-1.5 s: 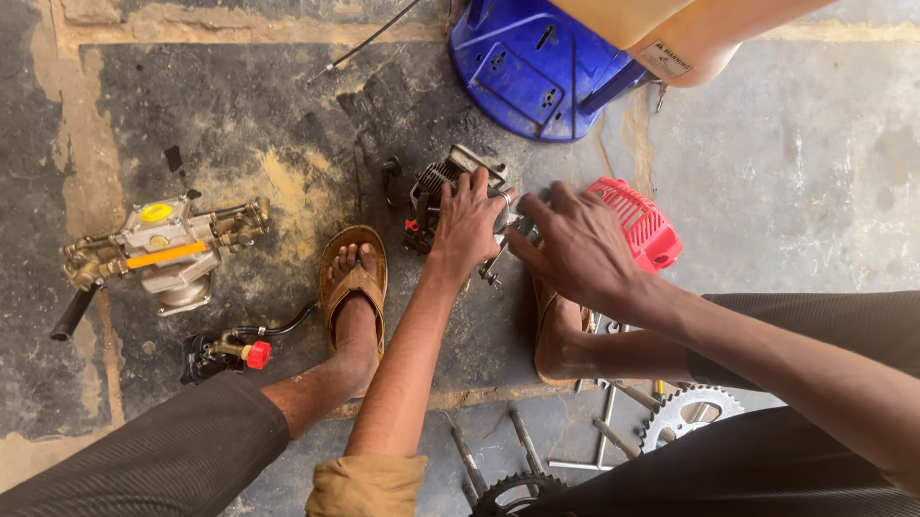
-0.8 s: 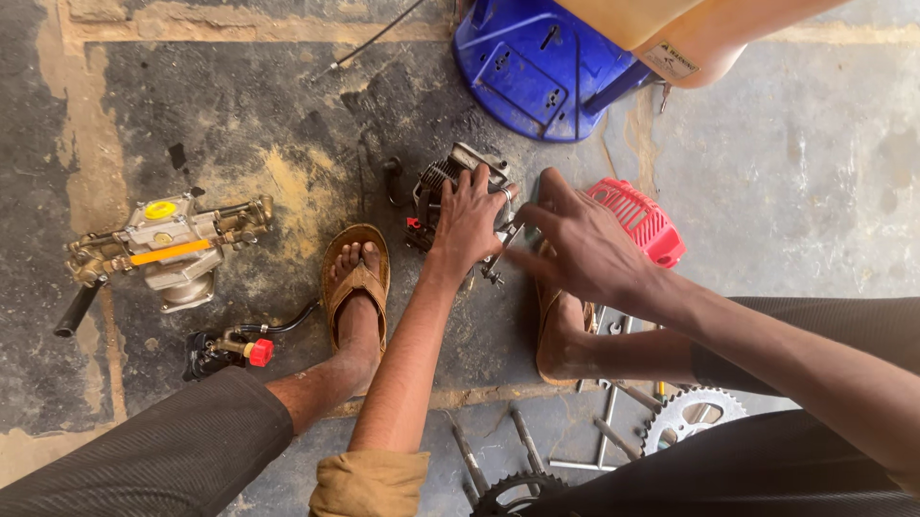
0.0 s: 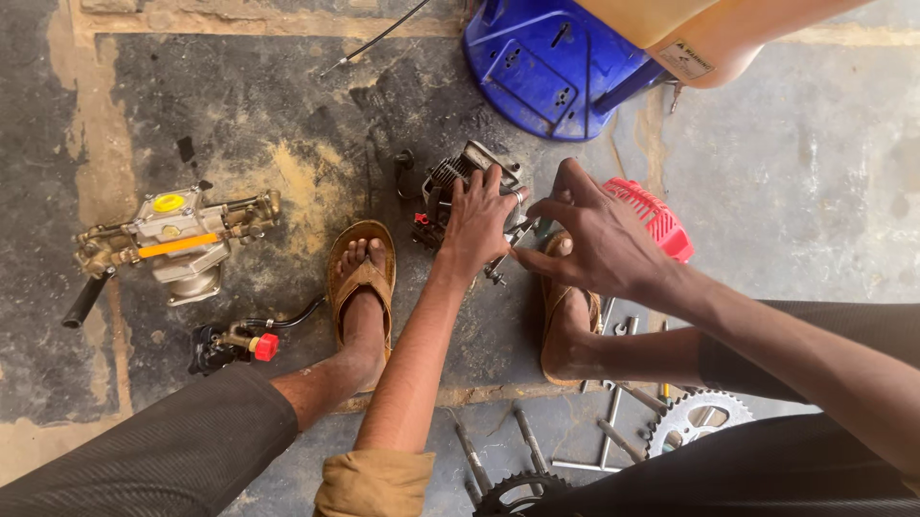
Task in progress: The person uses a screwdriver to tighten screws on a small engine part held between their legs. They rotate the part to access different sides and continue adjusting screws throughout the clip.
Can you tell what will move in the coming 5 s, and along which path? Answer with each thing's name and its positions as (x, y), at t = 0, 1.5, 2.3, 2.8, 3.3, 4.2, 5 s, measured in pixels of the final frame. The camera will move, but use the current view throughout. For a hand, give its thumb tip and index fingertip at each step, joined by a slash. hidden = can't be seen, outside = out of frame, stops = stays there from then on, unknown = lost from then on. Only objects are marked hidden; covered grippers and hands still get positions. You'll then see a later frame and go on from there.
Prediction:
right hand: (533, 255)/(537, 209) (567, 233)/(531, 205) (561, 234)/(545, 194) (530, 258)/(537, 225) (565, 252)/(527, 242) (551, 265)/(526, 249) (552, 239)/(529, 219)

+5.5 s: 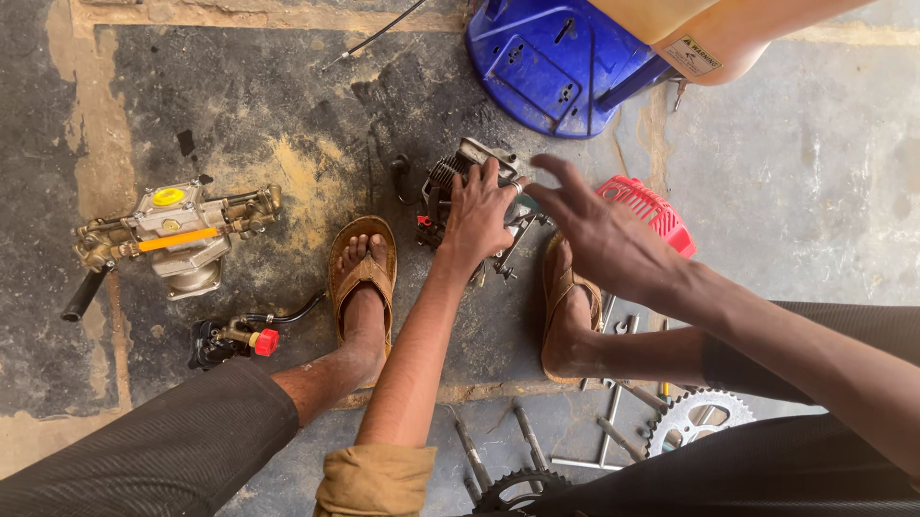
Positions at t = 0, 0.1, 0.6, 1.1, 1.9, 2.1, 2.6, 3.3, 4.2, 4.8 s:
teal T-handle screwdriver: (535, 207) (541, 205) (554, 205) (534, 206) (553, 211) (533, 213) (533, 222) (543, 205) (535, 204) (561, 195)
right hand: (585, 229)/(525, 196) (580, 225)/(531, 200) (545, 236)/(573, 186) (535, 274)/(523, 233) (557, 239)/(541, 215) (569, 218)/(524, 190) (562, 220)/(523, 198) (558, 229)/(525, 217) (561, 214)/(526, 187) (568, 205)/(530, 197)

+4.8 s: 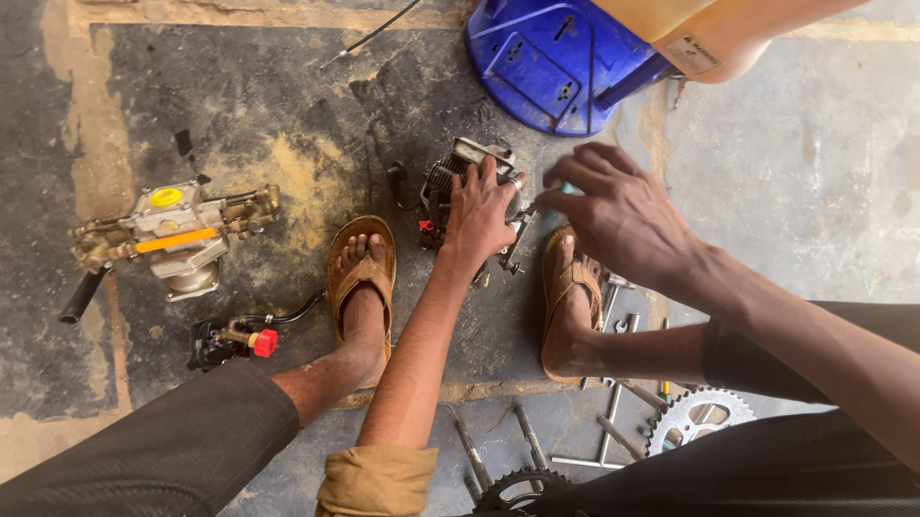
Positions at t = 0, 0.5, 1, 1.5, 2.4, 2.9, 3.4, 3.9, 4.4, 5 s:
teal T-handle screwdriver: (561, 194) (549, 202) (554, 209) (561, 204) (548, 211) (541, 206) (539, 191) (540, 176) (540, 171) (532, 177)
left hand: (503, 226)/(522, 171) (502, 230)/(522, 176) (504, 231)/(523, 173) (502, 228)/(522, 174) (507, 226)/(520, 172) (515, 221)/(511, 201) (509, 216)/(503, 204) (495, 207)/(501, 202) (509, 173)/(509, 178) (488, 229)/(480, 173)
right hand: (568, 203)/(530, 196) (568, 208)/(533, 203) (563, 210)/(529, 202) (565, 210)/(540, 203) (551, 227)/(541, 201) (548, 217)/(538, 194) (546, 203)/(536, 178) (549, 188)/(543, 161) (554, 177)/(548, 159) (546, 183)/(548, 168)

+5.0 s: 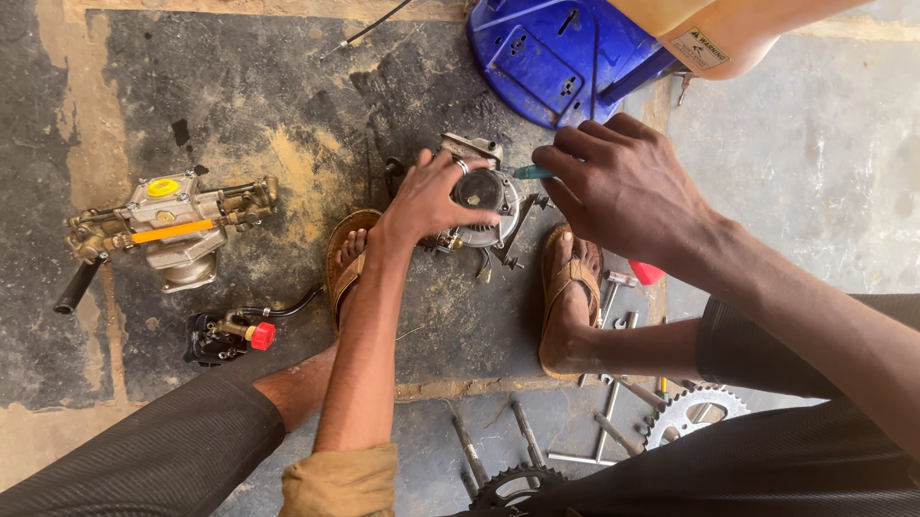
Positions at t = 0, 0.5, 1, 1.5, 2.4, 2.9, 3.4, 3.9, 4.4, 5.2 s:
small finned metal engine: (469, 200) (481, 208) (487, 209) (487, 209) (486, 207) (490, 202) (483, 204) (481, 209) (486, 205) (486, 203)
teal T-handle screwdriver: (533, 172) (550, 180) (539, 193) (539, 185) (529, 210) hidden hidden hidden hidden (524, 203)
left hand: (487, 225)/(480, 168) (528, 210)/(488, 155) (524, 185)/(489, 156) (531, 186)/(496, 166) (508, 189)/(507, 155) (523, 226)/(492, 151) (505, 223)/(511, 157) (479, 207)/(525, 163) (495, 211)/(526, 146) (493, 215)/(523, 150)
right hand: (547, 180)/(549, 163) (554, 196)/(550, 167) (544, 208)/(543, 187) (543, 199)/(541, 172) (554, 224)/(543, 190) (540, 207)/(537, 202) (538, 224)/(516, 218) (542, 238)/(519, 232) (538, 223)/(549, 209) (544, 240)/(510, 233)

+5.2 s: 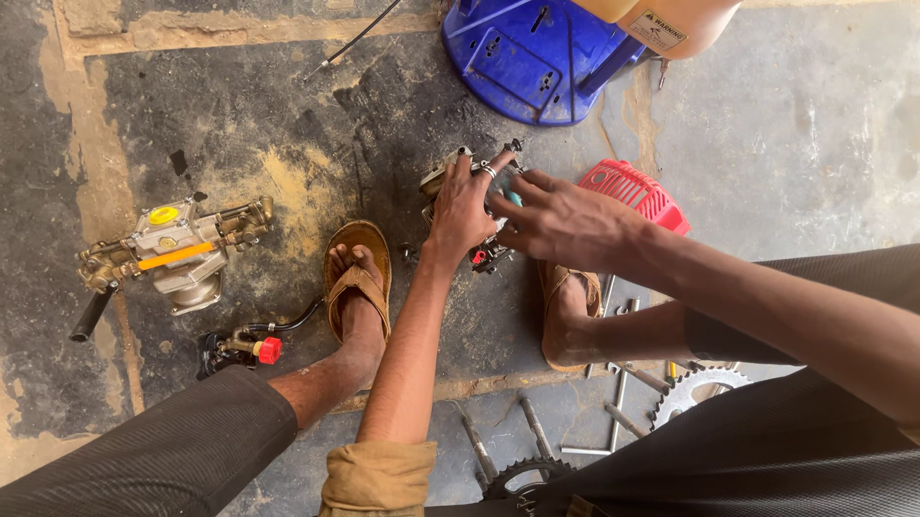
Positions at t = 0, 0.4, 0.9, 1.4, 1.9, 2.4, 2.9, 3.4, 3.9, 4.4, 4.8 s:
teal T-handle screwdriver: (513, 200) (532, 200) (516, 198) (517, 212) (510, 216) (513, 225) (534, 207) (515, 199) (518, 212) (513, 212) (510, 211)
left hand: (489, 216)/(512, 148) (491, 224)/(506, 149) (511, 237)/(506, 153) (506, 235)/(501, 150) (507, 236)/(509, 152) (511, 234)/(506, 155) (505, 230)/(509, 153) (513, 233)/(512, 155) (500, 231)/(507, 154) (510, 231)/(505, 155) (510, 226)/(510, 154)
right hand: (538, 235)/(502, 231) (530, 222)/(545, 203) (506, 233)/(518, 174) (508, 257)/(493, 207) (525, 236)/(491, 226) (536, 231)/(494, 230) (532, 226)/(531, 194) (516, 236)/(550, 192) (528, 236)/(492, 212) (518, 218)/(489, 200) (500, 242)/(521, 197)

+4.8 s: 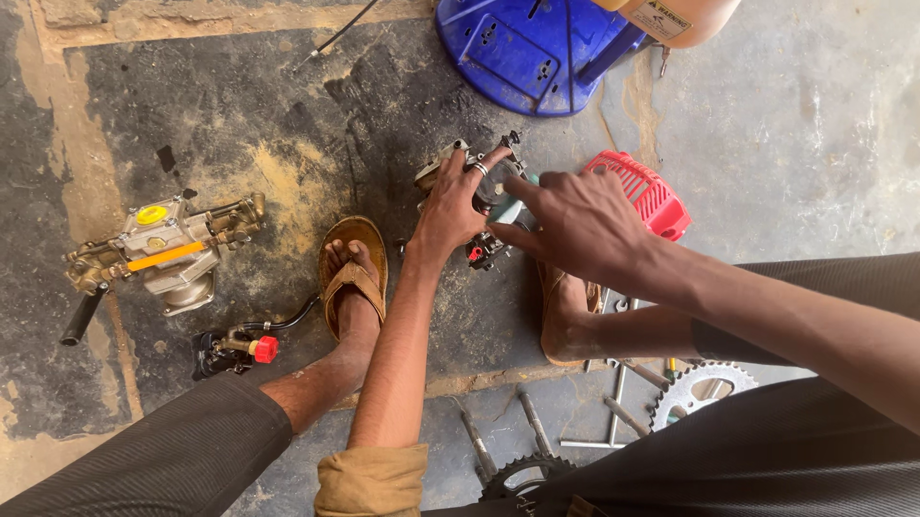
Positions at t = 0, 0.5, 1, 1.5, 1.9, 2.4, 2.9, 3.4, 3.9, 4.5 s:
teal T-handle screwdriver: (507, 205) (522, 200) (497, 201) (521, 189) (516, 196) (510, 204) (521, 197) (523, 195) (525, 194) (513, 197)
left hand: (508, 219)/(507, 146) (508, 226)/(503, 148) (504, 225)/(503, 147) (503, 221)/(501, 140) (499, 216)/(499, 138) (493, 215)/(498, 143) (496, 212)/(499, 140) (488, 211)/(501, 139) (495, 216)/(501, 141) (498, 214)/(501, 140)
right hand: (497, 237)/(519, 191) (527, 230)/(491, 218) (515, 247)/(486, 222) (523, 209)/(489, 187) (549, 211)/(512, 181) (492, 241)/(507, 182) (523, 221)/(479, 215) (526, 221)/(499, 205) (519, 216)/(527, 186) (527, 230)/(519, 224)

